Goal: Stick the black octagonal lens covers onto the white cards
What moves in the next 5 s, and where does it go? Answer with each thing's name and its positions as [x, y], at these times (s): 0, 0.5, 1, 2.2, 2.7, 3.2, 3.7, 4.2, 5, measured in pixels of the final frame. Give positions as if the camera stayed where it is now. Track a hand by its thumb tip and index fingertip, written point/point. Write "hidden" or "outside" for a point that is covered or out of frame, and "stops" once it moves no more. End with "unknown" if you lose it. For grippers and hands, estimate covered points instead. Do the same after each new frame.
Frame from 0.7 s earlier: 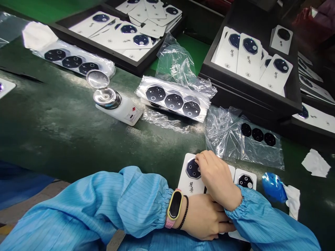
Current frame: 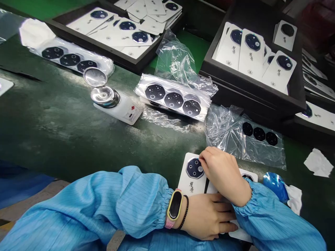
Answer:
right hand: [204, 158]/[203, 164] [203, 159]/[202, 165] [203, 159]/[200, 166] [200, 159]/[197, 168] [203, 157]/[202, 164] [204, 157]/[202, 163] [202, 158]/[199, 163] [203, 159]/[198, 168] [205, 162]/[199, 169]

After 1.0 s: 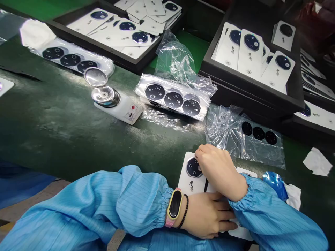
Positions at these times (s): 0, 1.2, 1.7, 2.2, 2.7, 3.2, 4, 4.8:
left hand: [220, 232]/[235, 224] [220, 232]/[233, 224] [220, 235]/[234, 224] [220, 235]/[234, 226] [220, 235]/[233, 225] [219, 233]/[235, 224] [219, 233]/[233, 223] [199, 158]/[197, 163]
right hand: [203, 158]/[200, 165] [200, 158]/[197, 167] [203, 156]/[202, 163] [203, 156]/[201, 162] [201, 157]/[199, 162] [203, 158]/[198, 166] [205, 160]/[199, 168] [212, 154]/[209, 159]

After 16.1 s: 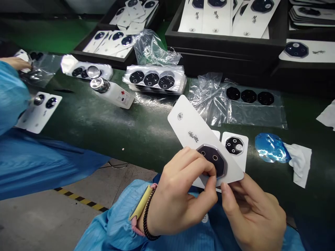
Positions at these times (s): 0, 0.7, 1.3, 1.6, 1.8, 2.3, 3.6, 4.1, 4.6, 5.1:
white card with octagonal lens cover: [204, 145] [203, 146] [200, 147] [200, 148] [200, 148] [200, 148] [198, 149] [195, 149] [195, 149] [197, 147]
left hand: [209, 171]/[214, 184] [211, 172]/[216, 183] [216, 176]/[223, 186] [217, 179]/[223, 190] [218, 180]/[224, 190] [219, 180]/[224, 190] [217, 179]/[223, 188] [218, 180]/[223, 186] [216, 179]/[222, 185] [216, 178]/[222, 184]
right hand: [222, 182]/[214, 167] [223, 183]/[214, 167] [221, 180]/[216, 173] [222, 183]/[217, 175] [222, 181]/[218, 176] [224, 182]/[221, 177] [225, 184]/[222, 178] [224, 181]/[222, 177] [224, 178]/[220, 174] [225, 181]/[221, 173]

